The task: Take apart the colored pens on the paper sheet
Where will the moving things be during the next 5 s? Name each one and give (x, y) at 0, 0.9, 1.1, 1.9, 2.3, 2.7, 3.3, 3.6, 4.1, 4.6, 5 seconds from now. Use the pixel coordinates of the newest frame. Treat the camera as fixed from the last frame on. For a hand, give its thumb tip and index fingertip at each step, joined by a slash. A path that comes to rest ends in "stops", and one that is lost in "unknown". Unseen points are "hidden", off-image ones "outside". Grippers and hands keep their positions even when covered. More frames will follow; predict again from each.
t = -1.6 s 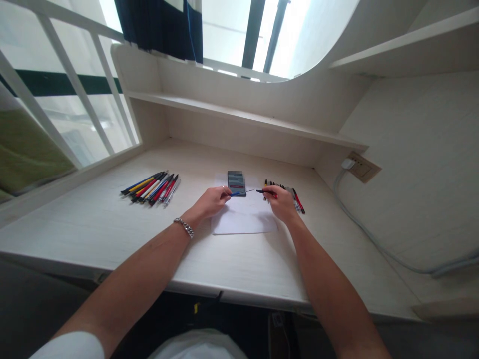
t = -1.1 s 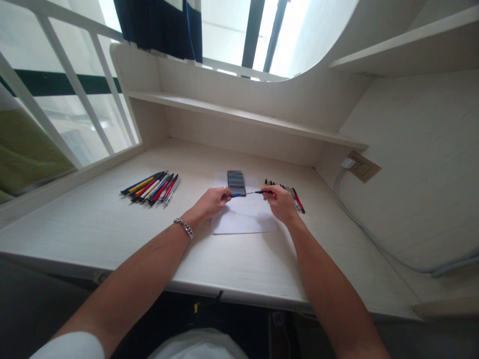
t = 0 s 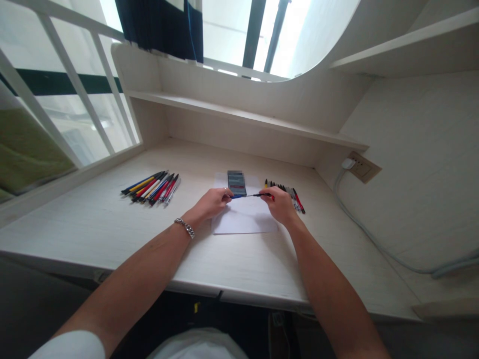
blue pen: (242, 196) (246, 200) (245, 199) (245, 200) (246, 200) (246, 199) (246, 200) (244, 201) (245, 204) (272, 192) (281, 193)
left hand: (230, 199)/(234, 198) (234, 202)/(238, 202) (234, 202)/(238, 201) (235, 202)/(237, 201) (235, 202)/(237, 203) (235, 202)/(237, 203) (235, 202)/(237, 202) (234, 203)/(237, 201) (239, 208)/(239, 202) (239, 200)/(235, 194) (239, 201)/(235, 198)
right hand: (262, 196)/(258, 194) (253, 199)/(249, 200) (252, 199)/(249, 199) (252, 197)/(251, 204) (252, 201)/(252, 200) (251, 201)/(251, 200) (251, 203)/(250, 201) (251, 200)/(251, 207) (246, 207)/(243, 195) (269, 179)/(267, 192) (298, 170)/(284, 192)

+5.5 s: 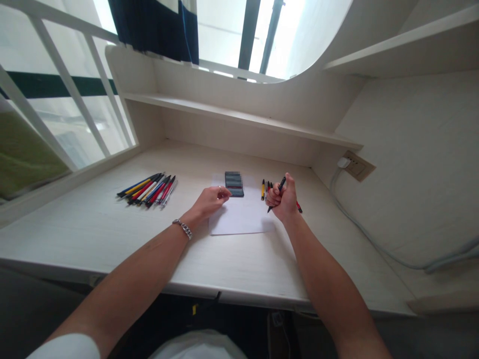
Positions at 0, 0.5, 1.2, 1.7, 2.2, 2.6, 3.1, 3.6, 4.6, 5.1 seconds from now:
blue pen: (278, 192) (273, 193) (257, 198) (242, 199) (231, 200) (237, 196) (241, 192) (241, 196) (294, 183) (297, 196)
left hand: (228, 198)/(231, 197) (216, 200)/(227, 194) (212, 198)/(221, 192) (215, 201)/(220, 193) (214, 201)/(220, 193) (215, 198)/(220, 193) (232, 197)/(233, 199) (229, 197)/(230, 196) (221, 199)/(224, 194) (222, 199)/(224, 195)
right hand: (294, 170)/(280, 192) (278, 174)/(270, 191) (245, 198)/(246, 199) (227, 202)/(230, 202) (219, 201)/(220, 203) (223, 195)/(225, 197) (245, 180)/(245, 190) (251, 179)/(247, 191) (295, 191)/(295, 192) (299, 202)/(300, 203)

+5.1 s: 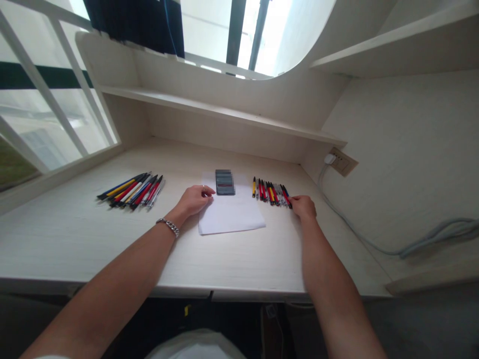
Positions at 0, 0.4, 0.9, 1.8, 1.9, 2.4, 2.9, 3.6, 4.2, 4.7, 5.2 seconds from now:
light gray pen: (156, 194) (156, 194) (162, 188) (230, 203) (229, 203) (228, 201) (226, 203) (228, 198) stops
left hand: (212, 198)/(215, 194) (200, 192)/(203, 189) (158, 194)/(155, 195) (222, 203)/(222, 204) (222, 204)/(222, 202) (214, 196)/(218, 196) (217, 196)/(220, 197) (224, 201)/(226, 198) stops
right hand: (289, 198)/(290, 199) (287, 192)/(288, 193) (257, 193)/(256, 193) (254, 194)/(252, 195) (253, 195)/(251, 196) (241, 194)/(238, 195) (236, 202)/(233, 201) (234, 194)/(235, 206) (232, 199)/(232, 199) stops

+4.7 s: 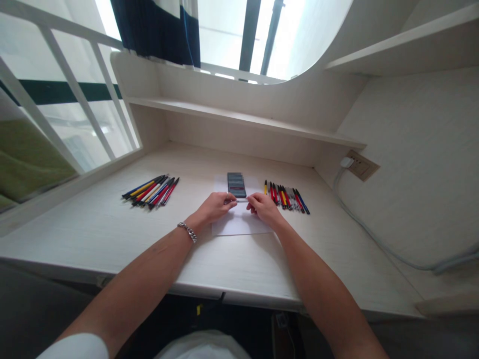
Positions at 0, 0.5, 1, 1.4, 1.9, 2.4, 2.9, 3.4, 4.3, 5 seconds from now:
light gray pen: (242, 202) (242, 203) (241, 202) (242, 202) (242, 200) (254, 197) (241, 204) stops
left hand: (236, 203)/(237, 203) (236, 204)/(236, 203) (236, 204)/(239, 202) (236, 203)/(238, 202) (233, 204)/(239, 201) (226, 203)/(233, 200) (224, 202)/(230, 199) (225, 202)/(231, 201) (224, 202)/(230, 199) (225, 197)/(229, 195)
right hand: (246, 197)/(247, 205) (246, 199)/(246, 204) (245, 200)/(244, 203) (246, 199)/(245, 203) (246, 203)/(245, 201) (254, 200)/(253, 196) (247, 201)/(245, 200) (246, 201)/(242, 201) (247, 200)/(244, 198) (254, 201)/(251, 201)

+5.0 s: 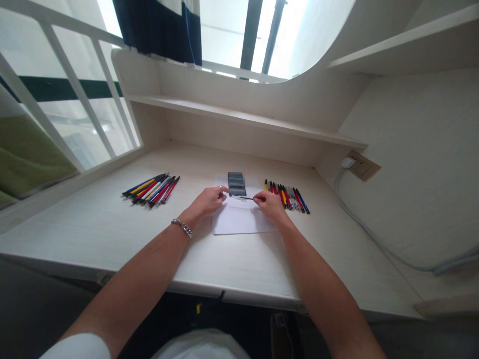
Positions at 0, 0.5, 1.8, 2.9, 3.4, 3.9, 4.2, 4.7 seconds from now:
left hand: (225, 196)/(230, 194) (231, 200)/(233, 199) (235, 206)/(240, 206) (235, 202)/(238, 201) (233, 204)/(237, 199) (236, 206)/(237, 202) (236, 209)/(238, 206) (232, 202)/(233, 202)
right hand: (255, 200)/(252, 200) (249, 198)/(246, 199) (239, 205)/(236, 201) (242, 203)/(239, 203) (246, 204)/(244, 203) (245, 205)/(244, 203) (251, 209)/(248, 206) (256, 207)/(252, 205)

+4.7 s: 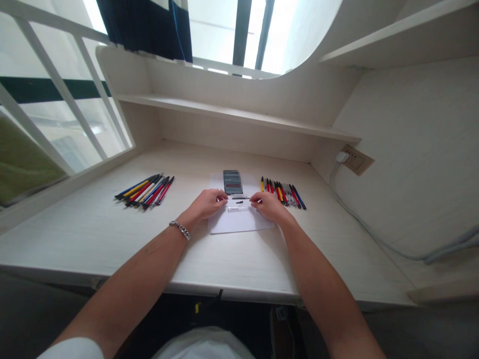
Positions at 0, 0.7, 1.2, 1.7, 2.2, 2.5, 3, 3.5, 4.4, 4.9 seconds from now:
thin pen refill: (240, 202) (240, 202) (240, 202) (240, 202) (240, 202) (240, 202) (242, 202) (244, 191) (240, 193) (243, 190)
left hand: (228, 201)/(229, 201) (234, 201)/(235, 202) (233, 201)/(233, 199) (232, 201)/(232, 199) (233, 202)/(236, 199) (234, 204)/(237, 200) (233, 195)/(232, 193) (233, 199)/(234, 196) (235, 200)/(237, 196) (234, 193)/(232, 190)
right hand: (253, 204)/(249, 202) (247, 205)/(243, 203) (245, 203)/(240, 202) (244, 202)/(240, 203) (244, 195)/(240, 195) (241, 198)/(237, 197) (244, 201)/(240, 200) (248, 192)/(245, 191) (243, 192)/(241, 192) (247, 199)/(246, 198)

